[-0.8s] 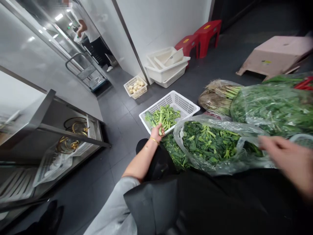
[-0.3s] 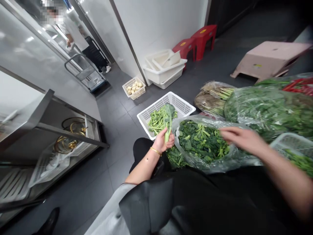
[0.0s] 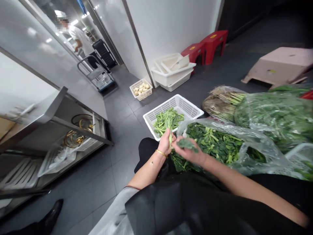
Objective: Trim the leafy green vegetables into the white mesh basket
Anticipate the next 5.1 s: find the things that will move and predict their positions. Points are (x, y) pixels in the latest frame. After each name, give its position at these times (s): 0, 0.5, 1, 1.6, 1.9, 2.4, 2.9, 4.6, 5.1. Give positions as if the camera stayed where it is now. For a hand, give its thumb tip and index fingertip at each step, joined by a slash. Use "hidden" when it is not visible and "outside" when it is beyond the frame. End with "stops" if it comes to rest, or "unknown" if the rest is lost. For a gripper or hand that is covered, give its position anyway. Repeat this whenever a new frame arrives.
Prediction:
leafy green vegetable stalk: (170, 129) (166, 133) (168, 133) (161, 128) (174, 136) (175, 135) (173, 136) hidden hidden
torn dark green leaves: (187, 144) (168, 158) (175, 149) (176, 140) (178, 138) (183, 134) (189, 130) hidden hidden
clear plastic bag of leafy greens: (223, 146) (223, 146) (223, 146) (223, 146) (223, 146) (223, 146) (223, 146) (223, 146) (220, 135)
left hand: (168, 127)/(172, 135) (163, 129)/(169, 139) (169, 133)/(173, 138) (167, 134)/(162, 131) (174, 141)/(175, 138) (178, 138)/(175, 139) (176, 138)/(173, 140) (167, 118)/(166, 116) (183, 125)/(183, 127)
right hand: (173, 143)/(175, 147) (171, 146)/(172, 148) (175, 143)/(176, 145) (173, 154)/(176, 152) (173, 131)/(178, 133) (178, 137)/(185, 142) (179, 136)/(182, 140) unknown

